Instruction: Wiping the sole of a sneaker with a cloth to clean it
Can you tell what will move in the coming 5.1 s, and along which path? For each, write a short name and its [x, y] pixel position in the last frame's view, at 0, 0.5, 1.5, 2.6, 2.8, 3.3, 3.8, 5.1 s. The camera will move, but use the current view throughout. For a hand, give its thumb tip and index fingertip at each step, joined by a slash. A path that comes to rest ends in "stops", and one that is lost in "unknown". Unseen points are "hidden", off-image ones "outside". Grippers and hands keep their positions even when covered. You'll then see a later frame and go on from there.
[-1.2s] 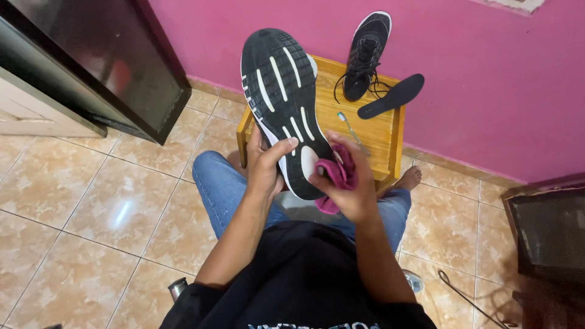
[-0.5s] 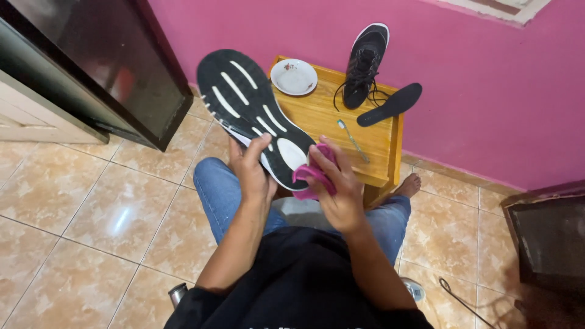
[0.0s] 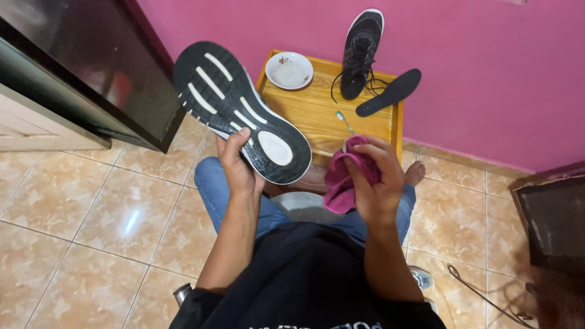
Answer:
black sneaker with white-striped sole: [239, 111] [260, 114] [259, 114] [269, 118] [275, 119] [274, 118] [284, 119] [289, 119]
magenta cleaning cloth: [347, 175] [331, 183] [343, 183] [343, 189] [334, 192] [342, 192] [338, 197] [346, 199]
left hand: [246, 127]/[231, 116] [273, 136]/[256, 120] [271, 139]/[254, 120] [276, 141]/[266, 118] [282, 145]/[271, 122] [280, 143]/[269, 120] [293, 150]/[279, 124] [303, 159]/[284, 126]
right hand: [341, 158]/[350, 147] [314, 168]/[314, 159] [351, 152]/[361, 138] [352, 164]/[350, 161] [314, 181]/[335, 161] [343, 160]/[351, 160] [316, 182]/[337, 170] [324, 189]/[342, 181]

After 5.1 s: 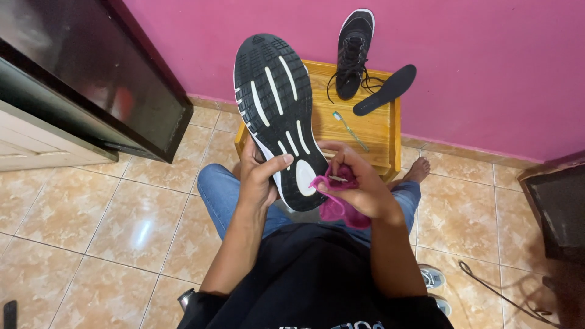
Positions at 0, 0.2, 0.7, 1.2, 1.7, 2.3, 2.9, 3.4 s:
black sneaker with white-striped sole: [279, 121] [284, 124] [290, 126] [316, 130] [351, 121] [329, 140] [340, 147] [337, 143]
magenta cleaning cloth: [339, 196] [344, 197] [337, 204] [344, 200] [341, 195] [352, 179] [350, 158] [315, 173]
left hand: [294, 159]/[275, 128] [295, 161]/[278, 130] [297, 164]/[286, 133] [307, 165]/[299, 121] [304, 152]/[307, 137] [280, 132]/[279, 146] [296, 142]/[293, 156] [290, 142]/[297, 142]
right hand: [317, 188]/[335, 179] [326, 188]/[340, 181] [317, 181]/[336, 172] [329, 166]/[342, 161] [367, 137]/[374, 135] [331, 171]/[357, 162] [329, 149]/[343, 143] [305, 170]/[310, 163]

